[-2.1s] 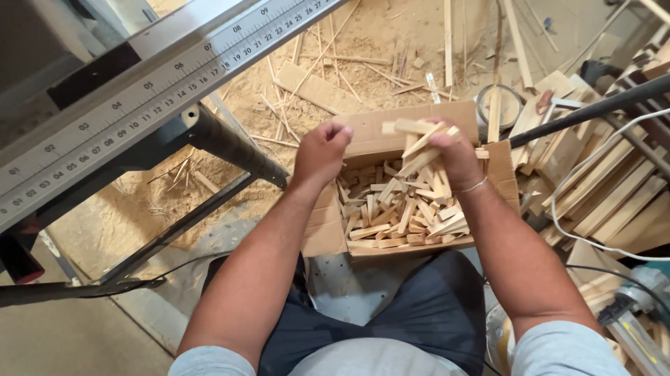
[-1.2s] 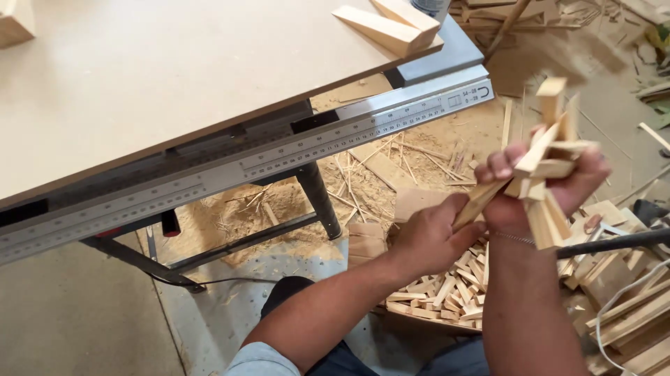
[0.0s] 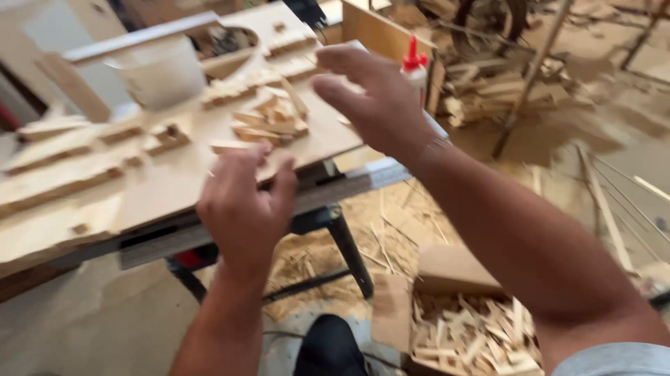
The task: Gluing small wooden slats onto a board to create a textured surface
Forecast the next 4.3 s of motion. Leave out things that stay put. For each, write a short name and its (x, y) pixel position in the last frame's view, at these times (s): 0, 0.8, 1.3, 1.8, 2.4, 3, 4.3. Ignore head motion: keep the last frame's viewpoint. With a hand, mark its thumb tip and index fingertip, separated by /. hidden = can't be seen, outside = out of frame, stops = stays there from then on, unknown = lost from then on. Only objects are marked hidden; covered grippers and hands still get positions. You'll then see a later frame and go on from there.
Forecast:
bundle of wooden slats: hidden hidden hidden hidden hidden (445, 283) (421, 262)
left hand: (286, 156)/(271, 153) (425, 254)/(422, 257) (427, 258)/(423, 258) (429, 261)/(425, 258) (433, 264)/(428, 261) (447, 290)/(438, 273) (433, 260)/(425, 265)
right hand: (314, 82)/(314, 55) (423, 318)/(432, 318) (432, 318)/(439, 323) (431, 314)/(437, 316) (409, 315)/(414, 313) (430, 288)/(435, 287) (458, 290)/(448, 293)

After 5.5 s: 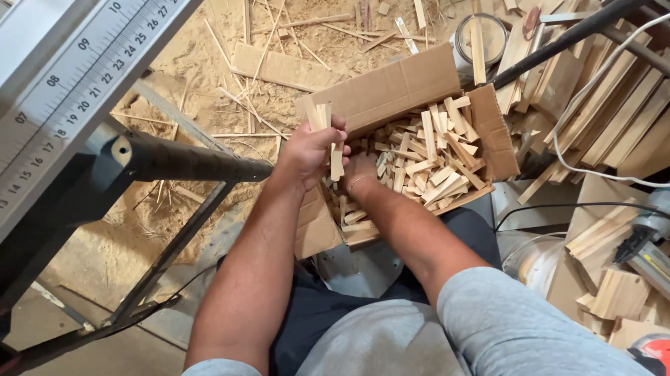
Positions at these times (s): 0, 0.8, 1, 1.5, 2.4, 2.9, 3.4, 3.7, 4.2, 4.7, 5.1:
bundle of wooden slats: (323, 131) (355, 132) (349, 126) (331, 124) (377, 130) (311, 107) (297, 102) (334, 112) (329, 110) stops
left hand: (344, 134)/(341, 125) (365, 116)/(369, 129) (366, 118)/(368, 126) (339, 110)/(338, 101) (387, 147)/(380, 136) (330, 118)/(317, 104) (324, 111)/(313, 105) (343, 132)/(335, 124) (344, 131)/(336, 119) (346, 129)/(338, 119) (342, 126)/(333, 118)
right hand: (343, 173)/(349, 174) (363, 120)/(363, 115) (373, 114)/(355, 106) (439, 94)/(391, 85) (411, 186)/(403, 159) (353, 182)/(355, 174) (346, 162)/(358, 165) (344, 165)/(351, 166) (335, 158)/(341, 160) (330, 169)/(338, 168) (337, 166)/(342, 162)

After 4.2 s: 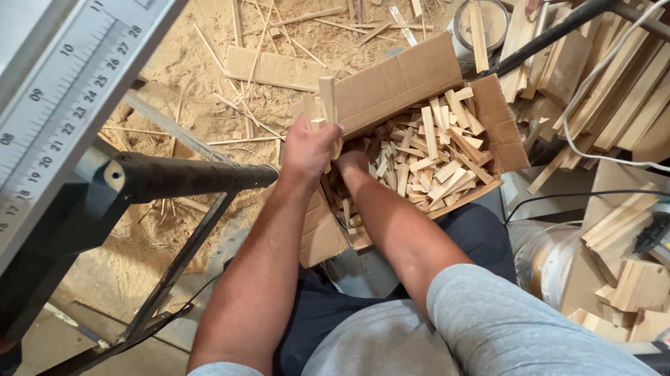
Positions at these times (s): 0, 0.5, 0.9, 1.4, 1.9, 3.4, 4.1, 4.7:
bundle of wooden slats: (323, 115) (325, 115) (321, 113) (300, 115) (326, 214) outside outside outside
small handful of wooden slats: hidden hidden hidden (373, 146) (518, 151) hidden hidden hidden
left hand: (342, 133)/(332, 121) (344, 131)/(335, 121) (339, 127)/(329, 119) (321, 126)/(308, 121) (343, 259)/(325, 230) unknown
right hand: (335, 158)/(342, 159) (331, 167)/(340, 166) (338, 164)/(344, 160) (370, 146)/(382, 131) (512, 127)/(513, 110) unknown

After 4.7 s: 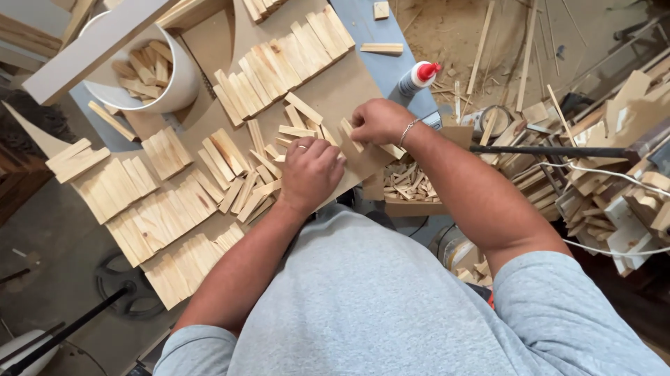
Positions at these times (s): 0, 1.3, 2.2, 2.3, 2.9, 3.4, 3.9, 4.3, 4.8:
small wooden slat: (352, 135) (378, 147) (389, 150) (389, 149) (381, 142) (366, 140) (370, 146) (381, 140) (385, 142)
left hand: (343, 157)/(337, 155) (387, 165)/(385, 157) (403, 166)/(399, 141) (402, 165)/(399, 141) (397, 163)/(391, 153) (373, 162)/(369, 163) (383, 166)/(379, 154) (407, 157)/(396, 145) (406, 159)/(389, 157)
right hand: (354, 137)/(360, 133) (402, 155)/(409, 142) (415, 150)/(410, 144) (416, 149)/(411, 144) (427, 148)/(424, 135) (390, 176)/(387, 168) (423, 145)/(418, 138) (413, 140)/(411, 135) (414, 142)/(413, 134)

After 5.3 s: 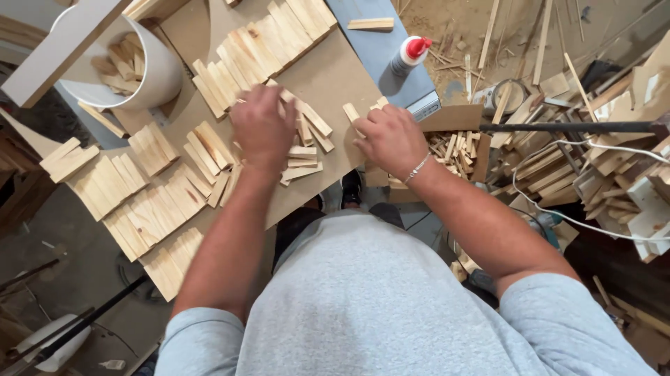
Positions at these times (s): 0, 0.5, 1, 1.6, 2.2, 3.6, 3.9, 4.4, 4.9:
small wooden slat: (354, 117) (333, 81) (338, 88) (338, 88) (338, 88) (342, 82) (340, 81) (352, 63) (352, 63)
small wooden slat: (314, 118) (314, 118) (330, 133) (371, 138) (373, 127) stops
small wooden slat: hidden hidden hidden (319, 128) (319, 128) (319, 128) (319, 128) (316, 124) (329, 103)
small tapered wooden slat: hidden hidden hidden (303, 124) (303, 124) (298, 121) (295, 129) (288, 132) (300, 130)
left hand: (295, 102)/(286, 92) (290, 104)/(294, 95) (325, 129)/(326, 114) (375, 171)/(374, 141) (394, 146)/(379, 136) (308, 135)/(293, 132) (299, 144)/(285, 151) (296, 149)/(284, 154) (309, 148)/(296, 155)
right hand: (353, 140)/(362, 130) (314, 110)/(322, 97) (367, 163)/(367, 144) (388, 150)/(386, 165) (396, 131)/(396, 121) (358, 86)/(356, 89) (342, 99)/(350, 87) (324, 139)/(332, 130) (337, 127)/(342, 113)

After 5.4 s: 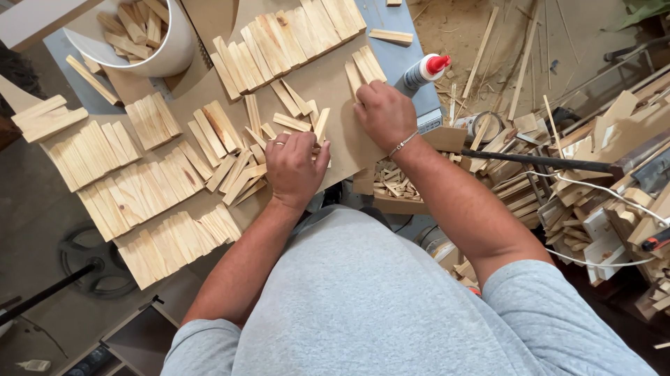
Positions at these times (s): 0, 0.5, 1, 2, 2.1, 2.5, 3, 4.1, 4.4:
small wooden slat: (354, 80) (372, 142) (381, 137) (381, 137) (381, 137) (381, 137) (381, 137) (381, 137) hidden
small tapered wooden slat: (321, 124) (350, 144) (381, 138) (361, 146) (361, 146) (352, 124) (359, 109) (358, 74) (358, 74)
left hand: (327, 143)/(314, 148) (365, 165)/(357, 170) (396, 158)/(379, 150) (338, 150)/(339, 136) (346, 159)/(347, 143) (358, 147)/(351, 142) (357, 120)/(353, 116) (333, 87)/(337, 73) (246, 77)/(249, 66)
right hand: (355, 104)/(365, 100) (373, 166)/(380, 166) (410, 141)/(416, 126) (400, 164)/(402, 161) (387, 175)/(388, 171) (376, 178)/(376, 174) (371, 136)/(373, 127) (385, 86)/(385, 70) (339, 132)/(340, 127)

